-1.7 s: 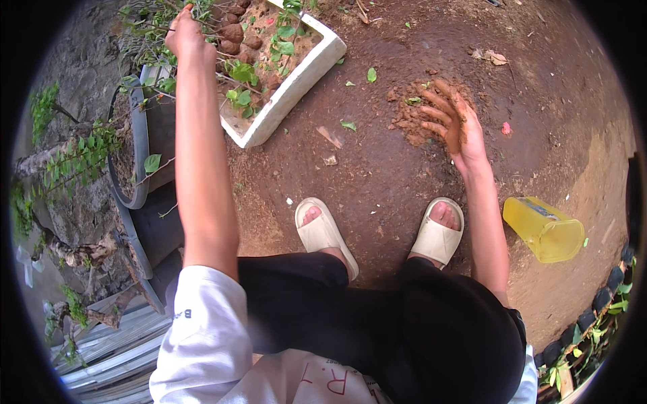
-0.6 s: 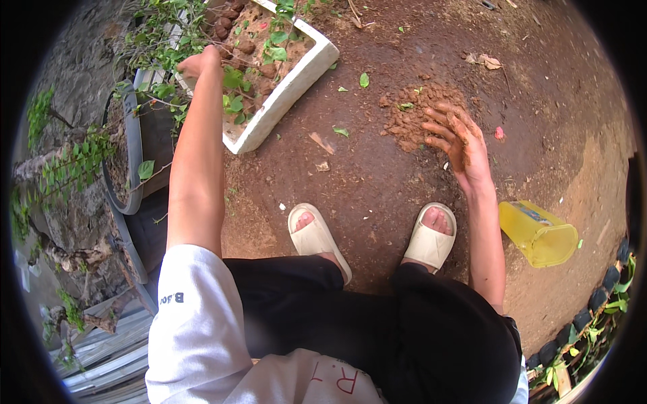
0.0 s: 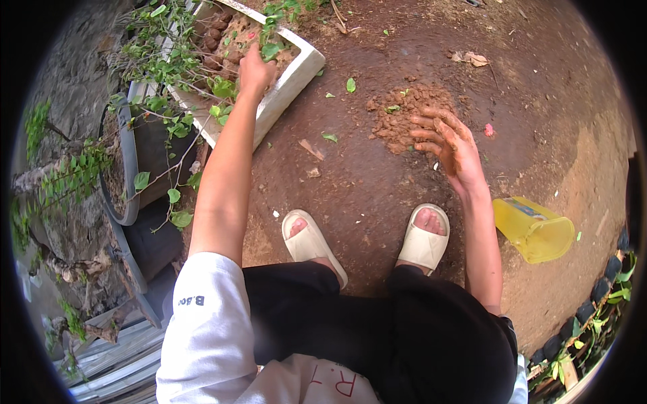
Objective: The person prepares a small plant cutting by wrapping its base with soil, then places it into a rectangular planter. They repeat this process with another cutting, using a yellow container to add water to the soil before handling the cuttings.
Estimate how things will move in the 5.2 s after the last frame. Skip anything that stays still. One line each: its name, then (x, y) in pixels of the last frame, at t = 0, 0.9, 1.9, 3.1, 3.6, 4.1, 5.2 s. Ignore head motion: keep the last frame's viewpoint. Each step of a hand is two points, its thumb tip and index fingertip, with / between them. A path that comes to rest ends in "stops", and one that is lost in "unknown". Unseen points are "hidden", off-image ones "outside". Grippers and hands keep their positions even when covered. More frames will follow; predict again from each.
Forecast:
plant cutting with soil ball: hidden (235, 72) (218, 64) (371, 141) (253, 68) (232, 78) hidden
left hand: (270, 62)/(257, 51) (223, 69)/(202, 62) (181, 41)/(179, 31) (294, 83)/(298, 68) (222, 28)/(224, 18) (230, 59)/(230, 56) (292, 3)/outside
right hand: (440, 120)/(421, 111) (439, 122)/(424, 114) (397, 125)/(389, 108) (379, 156)/(372, 131) (398, 141)/(394, 92) (403, 141)/(391, 100) (407, 138)/(398, 107)

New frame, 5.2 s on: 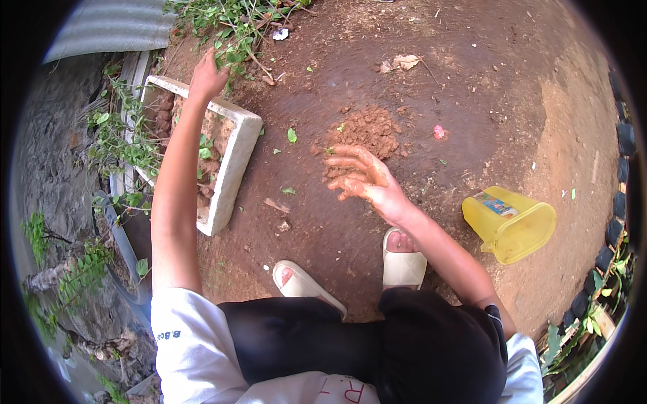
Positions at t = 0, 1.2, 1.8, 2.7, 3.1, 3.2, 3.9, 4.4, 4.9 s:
long leafy cutting with bare stem: hidden hidden (205, 5) (190, 12) (258, 171) (274, 204) (298, 247) (299, 241) (299, 241)
left hand: (226, 66)/(215, 47) (194, 28)/(203, 20) (221, 21)/(231, 12) outside (238, 176)/(256, 166) (258, 215)/(271, 204) (293, 255)/(298, 245) (340, 213)/(352, 179) (361, 223)/(379, 178)
right hand: (347, 184)/(339, 149) (351, 178)/(343, 154) (349, 181)/(343, 159) (377, 153)/(370, 134) (375, 171)/(373, 144) (379, 162)/(378, 133) (378, 180)/(364, 157) (367, 184)/(349, 166) (350, 186)/(341, 164)

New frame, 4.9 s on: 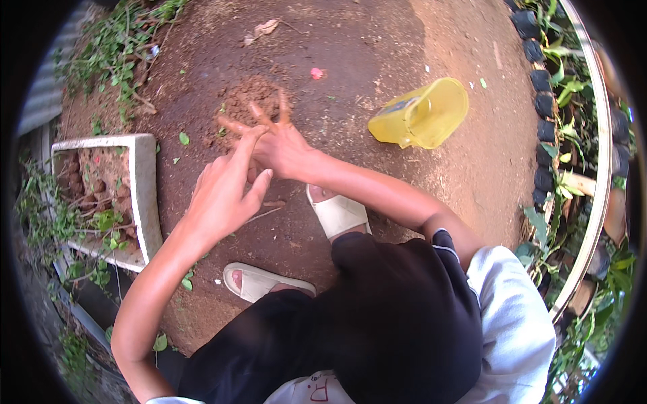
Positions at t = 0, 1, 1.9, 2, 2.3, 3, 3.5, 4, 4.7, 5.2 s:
yellow plastic container: (422, 114) (434, 101) (179, 162) (182, 168) (198, 185) (199, 173) (199, 173) (198, 167) stops
left hand: (265, 179)/(262, 128) (424, 138)/(415, 107) (167, 191)/(144, 166) (171, 199)/(150, 170) (188, 212)/(170, 172) (190, 196)/(173, 149) (188, 197)/(173, 148) (186, 192)/(170, 151) stops
right hand: (248, 159)/(232, 143) (260, 154)/(245, 137) (243, 97)/(236, 97) (242, 94)/(233, 96) (228, 101)/(222, 108) (218, 110)/(212, 118) (220, 108)/(211, 113) (220, 116)/(213, 119) (219, 118)/(212, 120) (221, 111)/(214, 114)

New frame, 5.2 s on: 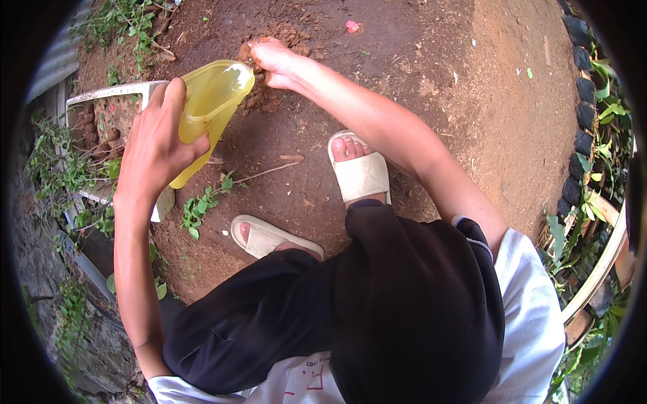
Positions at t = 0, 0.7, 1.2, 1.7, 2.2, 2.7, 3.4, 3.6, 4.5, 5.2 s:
left hand: (194, 135)/(179, 95) (192, 133)/(177, 89) (192, 131)/(179, 86) (193, 132)/(181, 86) (193, 127)/(181, 80) (193, 123)/(181, 77) (198, 124)/(186, 75) (197, 123)/(185, 74) (199, 122)/(188, 82) (198, 122)/(187, 72)
right hand: (243, 57)/(236, 60) (234, 59)/(230, 65) (233, 65)/(231, 66) (240, 61)/(230, 64) (242, 61)/(235, 61) (246, 55)/(240, 58) (250, 63)/(246, 53) (253, 58)/(244, 53) (245, 57)/(238, 57) (251, 50)/(246, 51)

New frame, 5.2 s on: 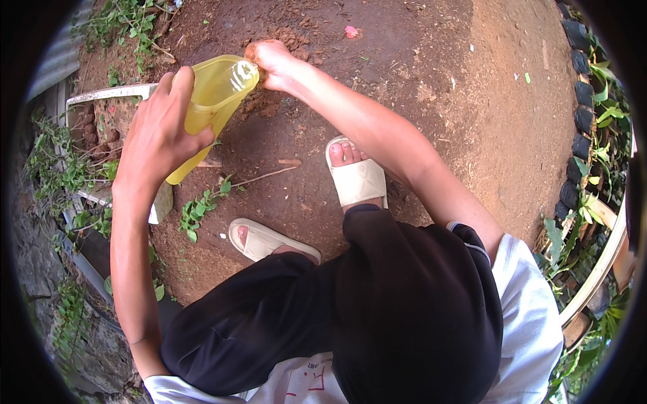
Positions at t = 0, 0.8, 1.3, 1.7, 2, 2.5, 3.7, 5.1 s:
yellow plastic container: (215, 105) (184, 110) (199, 110) (214, 99) (214, 98) (198, 102) hidden outside
left hand: (197, 126)/(187, 77) (169, 137)/(143, 100) (185, 136)/(164, 87) (195, 124)/(184, 68) (194, 120)/(184, 75) (182, 133)/(156, 101) unknown
right hand: (250, 54)/(245, 55) (265, 61)/(251, 53) (238, 42)/(239, 54) (237, 44)/(228, 53) (243, 44)/(238, 48) (251, 42)/(251, 42) (249, 87)/(236, 65) (297, 60)/(283, 46)

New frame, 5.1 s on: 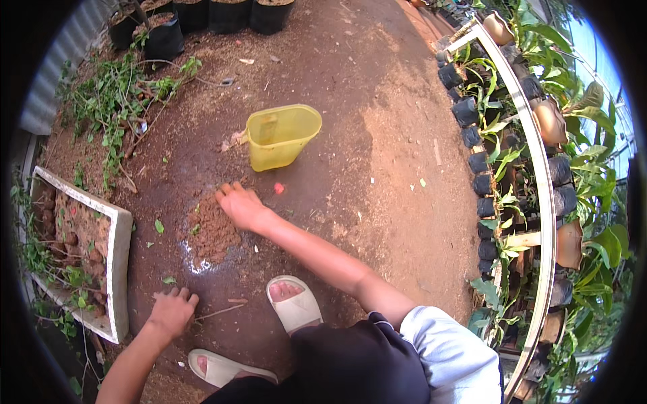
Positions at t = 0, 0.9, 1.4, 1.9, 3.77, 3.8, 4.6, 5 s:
long leafy cutting with bare stem: (192, 319) (185, 315) (202, 329) (200, 313) (182, 305) (182, 305) (186, 296) (185, 296)
left hand: (192, 316)/(190, 300) (187, 322)/(188, 315) (203, 330)/(201, 332) (205, 314)/(202, 324) (187, 302)/(184, 314) (187, 301)/(184, 314) (191, 293)/(189, 308) (188, 293)/(188, 307)
right hand: (239, 210)/(228, 197) (237, 210)/(231, 197) (233, 216)/(229, 198) (235, 197)/(232, 193) (220, 202)/(213, 207) (219, 202)/(211, 209) (209, 214)/(208, 229) (221, 204)/(207, 219)

